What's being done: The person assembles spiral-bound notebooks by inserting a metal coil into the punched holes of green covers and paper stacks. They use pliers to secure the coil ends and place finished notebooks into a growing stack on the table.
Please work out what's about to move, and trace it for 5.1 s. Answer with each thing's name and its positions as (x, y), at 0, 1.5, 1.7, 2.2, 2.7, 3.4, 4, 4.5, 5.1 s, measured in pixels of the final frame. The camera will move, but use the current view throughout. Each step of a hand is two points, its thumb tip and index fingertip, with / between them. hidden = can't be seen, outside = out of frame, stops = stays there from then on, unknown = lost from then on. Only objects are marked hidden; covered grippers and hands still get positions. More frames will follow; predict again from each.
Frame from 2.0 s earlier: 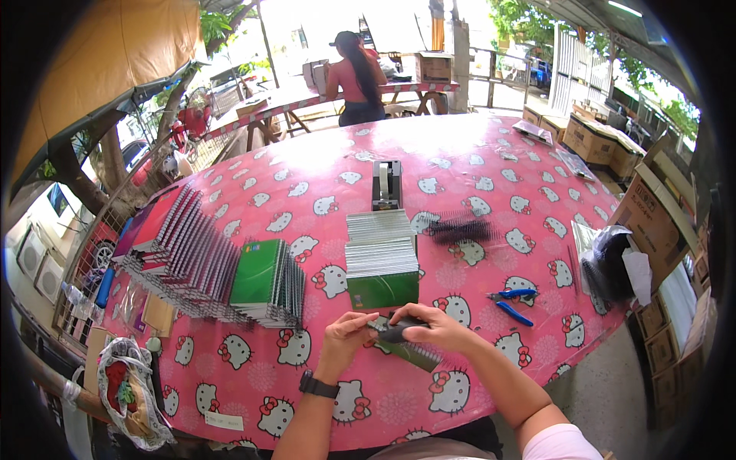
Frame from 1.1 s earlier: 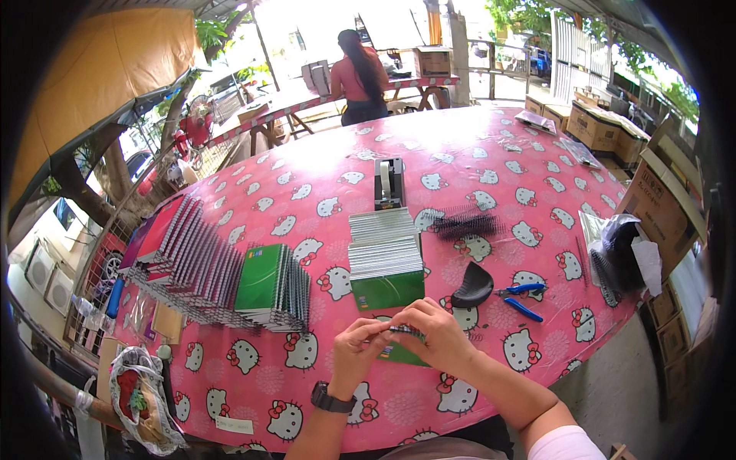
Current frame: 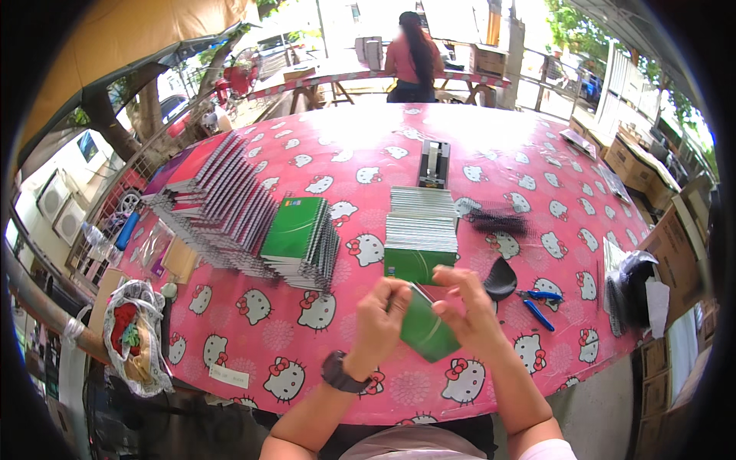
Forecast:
green spiral notebook: (425, 327) (292, 224) stops
green spiral notebook: (419, 266) (408, 312) (409, 312) (411, 307) (408, 298) (414, 297) (401, 300) (401, 303) (396, 309)
black curved rubber pad: (500, 279) (500, 279) (500, 279) (500, 279) (500, 279) (500, 279) (500, 279) (490, 285) (468, 285)
black spiral coil: hidden hidden hidden hidden (510, 265) (467, 291) (467, 297) (468, 302) (469, 330)
left hand: (404, 286)/(404, 289) (397, 310)/(385, 284) (403, 309)/(400, 291) (402, 308)/(417, 293) (407, 294)/(416, 283) (414, 293)/(424, 284) (436, 297)/(433, 284) (439, 298)/(433, 291) (428, 319)/(419, 306)
right hand: (438, 299)/(443, 275) (427, 301)/(433, 293) (425, 298)/(429, 294) (588, 267)/(597, 267) (510, 268)/(504, 251) (456, 297)/(454, 287) (449, 294)/(445, 269) (479, 298)/(492, 262) (478, 286)/(456, 285)

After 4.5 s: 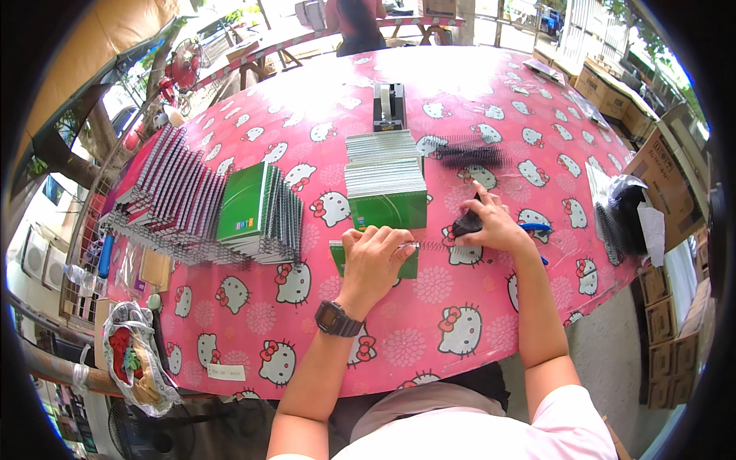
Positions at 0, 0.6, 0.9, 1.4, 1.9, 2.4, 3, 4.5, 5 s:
green spiral notebook: (375, 259) (371, 266) (377, 262) (384, 263) (386, 264) (390, 263) (394, 271) (388, 263) (400, 264)
black curved rubber pad: (468, 223) (441, 227) (421, 256) (423, 245) (419, 247) (438, 235) (448, 238) (420, 248) (411, 245)
black spiral coil: (446, 245) (453, 275) (449, 269) (449, 267) (453, 273) (462, 272) (456, 276) (439, 276) (431, 269)
left hand: (413, 246)/(406, 240) (406, 271)/(394, 259) (403, 272)/(396, 256) (405, 269)/(394, 257) (405, 272)/(390, 261) (406, 264)/(406, 254) (412, 271)/(408, 261) (377, 259)/(365, 235) (371, 253)/(368, 234)
right hand: (460, 239)/(467, 198) (453, 226)/(431, 229) (441, 244)/(422, 245) (433, 242)/(415, 244) (433, 247)/(411, 243) (444, 247)/(436, 231) (463, 241)/(437, 236) (430, 240)/(413, 244) (431, 232)/(412, 238)

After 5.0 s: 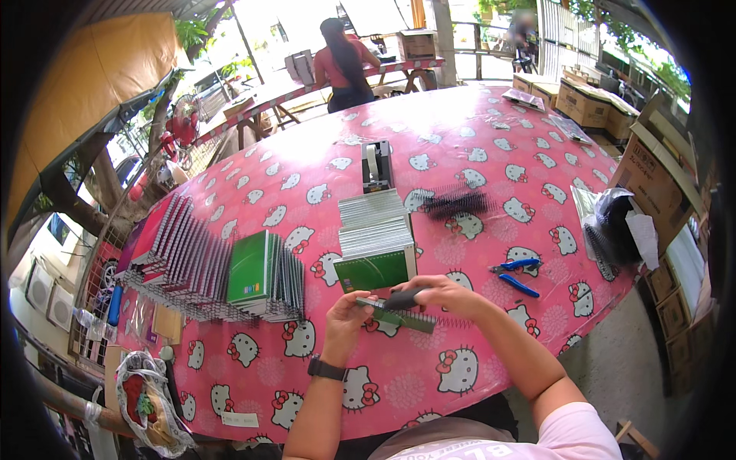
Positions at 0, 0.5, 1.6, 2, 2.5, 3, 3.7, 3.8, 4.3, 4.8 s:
green spiral notebook: (397, 316) (396, 320) (408, 328) (409, 330) (409, 333) (410, 338) (254, 266) (241, 268) stops
green spiral notebook: (371, 271) (371, 271) (371, 271) (371, 271) (371, 271) (371, 271) (371, 271) (371, 271) (378, 256) (362, 305)
black curved rubber pad: (404, 299) (395, 301) hidden hidden hidden hidden (422, 321) stops
black spiral coil: (425, 319) (404, 320) (409, 310) (406, 309) (398, 310) hidden hidden hidden (260, 266) (260, 266)
left hand: (370, 308)/(366, 291) (370, 307)/(370, 289) (385, 310)/(381, 303) (389, 312)/(386, 306) (392, 314)/(388, 309) (396, 310)/(389, 304) (261, 219)/(253, 208) (305, 224)/(299, 210) (369, 261)/(369, 248) (369, 303)/(375, 289)
right hand: (421, 285)/(405, 292) (408, 294)/(400, 296) (396, 316)/(393, 298) (399, 313)/(395, 298) (398, 315)/(399, 301) (403, 317)/(400, 304) (428, 275)/(427, 263) (450, 254)/(449, 249) (455, 223)/(452, 213) (459, 226)/(465, 219)

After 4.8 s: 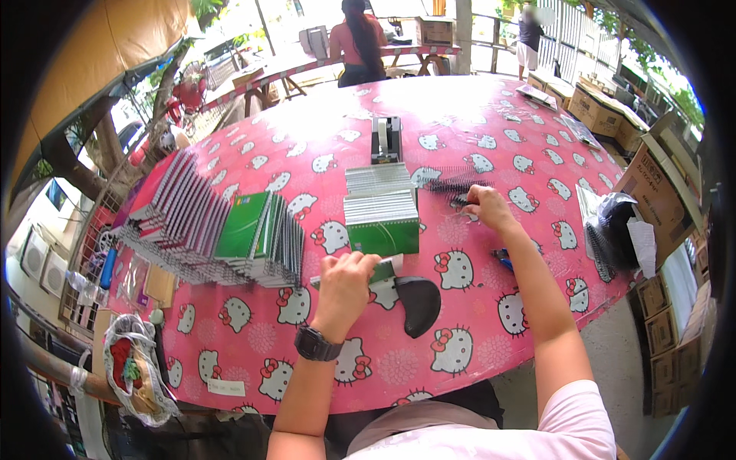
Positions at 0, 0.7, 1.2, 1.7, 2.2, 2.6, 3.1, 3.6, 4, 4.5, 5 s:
green spiral notebook: (362, 273) (355, 274) (360, 273) (365, 280) (366, 280) (364, 285) (367, 289) (372, 283) stops
black curved rubber pad: (419, 304) (436, 283) (443, 254) (443, 254) (443, 254) (451, 260) (437, 261) (430, 265) (417, 270) (414, 272) (416, 279)
black spiral coil: (471, 205) (457, 263) (424, 269) (434, 263) (433, 275) (447, 282) (445, 286) (438, 284) (444, 295) (444, 294) (445, 300)
bunch of black coils: (466, 202) (480, 217) stops
left hand: (368, 272)/(375, 258) (381, 271)/(383, 249) (388, 270)/(391, 247) (394, 274)/(395, 266) (395, 277)/(395, 268) (410, 284)/(403, 273) (408, 286)/(402, 277) (397, 289)/(387, 281) (400, 286)/(388, 278) (401, 293)/(387, 249) (394, 296)/(380, 286)
right hand: (463, 207)/(470, 201) (446, 277)/(450, 255) (404, 276)/(409, 250) (423, 271)/(419, 261) (419, 280)/(416, 268) (443, 258)/(444, 237) (437, 285)/(444, 246) (444, 260)/(424, 266) (431, 265)/(417, 271) (421, 271)/(413, 269) (444, 274)/(415, 274)

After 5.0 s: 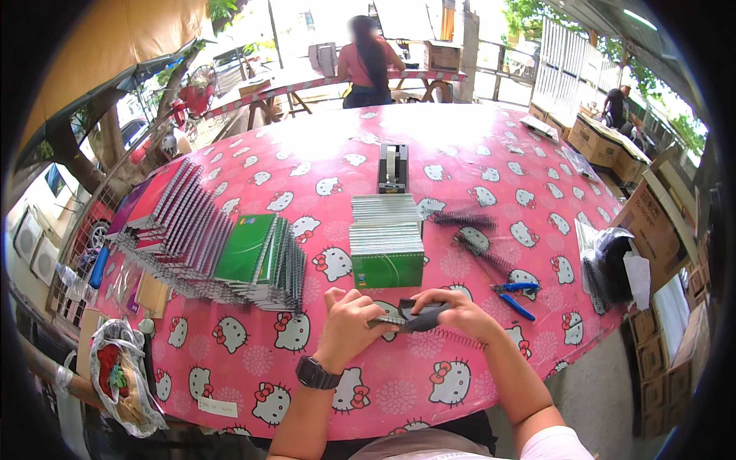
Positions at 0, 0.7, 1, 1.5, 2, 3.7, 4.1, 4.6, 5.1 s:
green spiral notebook: (377, 320) (388, 322) (387, 323) (394, 317) (406, 321) (396, 327) (236, 223) (245, 246) (248, 247)
green spiral notebook: (388, 270) (388, 270) (388, 270) (388, 270) (388, 270) (388, 270) (388, 270) (381, 265) (370, 315)
black curved rubber pad: (422, 316) (424, 305) (418, 314) (417, 308) (410, 301) (468, 291) stops
black spiral coil: (446, 335) (436, 329) (428, 329) (417, 322) (424, 322) (386, 307) (252, 249) (264, 245) (268, 246)
left hand: (394, 329)/(381, 318) (401, 331)/(391, 278) (399, 331)/(387, 275) (377, 310)/(372, 290) (382, 304)/(380, 289) (388, 304)/(381, 300) (191, 230)/(176, 218) (249, 270)/(229, 254) (363, 323)/(354, 304)
right hand: (449, 312)/(418, 309) (434, 299)/(409, 305) (439, 303)/(413, 306) (434, 302)/(410, 304) (428, 289)/(415, 293) (395, 308)/(394, 295) (433, 282)/(432, 264) (397, 260)/(395, 243) (399, 311)/(402, 305)

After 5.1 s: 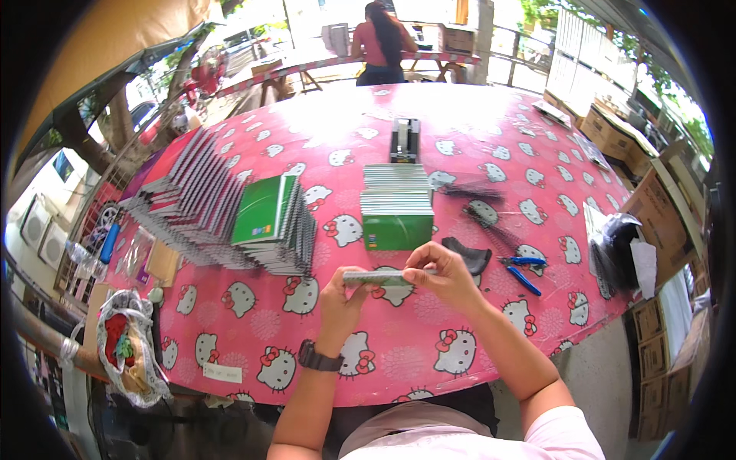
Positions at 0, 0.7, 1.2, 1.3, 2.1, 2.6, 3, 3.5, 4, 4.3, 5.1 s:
green spiral notebook: (377, 278) (400, 274) (392, 277) (392, 278) (393, 280) (391, 280) (382, 290) (382, 291) (380, 297) (389, 298) (393, 297)
black curved rubber pad: (469, 255) (469, 255) (469, 255) (469, 255) (469, 255) (469, 255) (458, 247) (456, 256) (448, 259) (435, 285) (430, 270)
black spiral coil: hidden (478, 216) (478, 217) (448, 258) (446, 271) (445, 278) (450, 287) (451, 303) (456, 310) (453, 318) (449, 306)
left hand: (369, 289)/(362, 269) (398, 277)/(413, 262) (387, 283)/(410, 265) (386, 283)/(408, 266) (383, 286)/(409, 271) (394, 287)/(399, 256) (417, 295)/(416, 283) (416, 297)/(414, 287) (414, 298)/(407, 288) (409, 309)/(401, 295) (394, 301)/(381, 281)
right hand: (405, 275)/(409, 270) (470, 223)/(471, 215) (476, 216)/(468, 202) (445, 259)/(438, 246) (440, 279)/(436, 268) (425, 284)/(419, 256) (454, 270)/(449, 239) (458, 287)/(456, 256) (436, 276)/(447, 258) (433, 292)/(428, 292) (448, 271)/(424, 272)

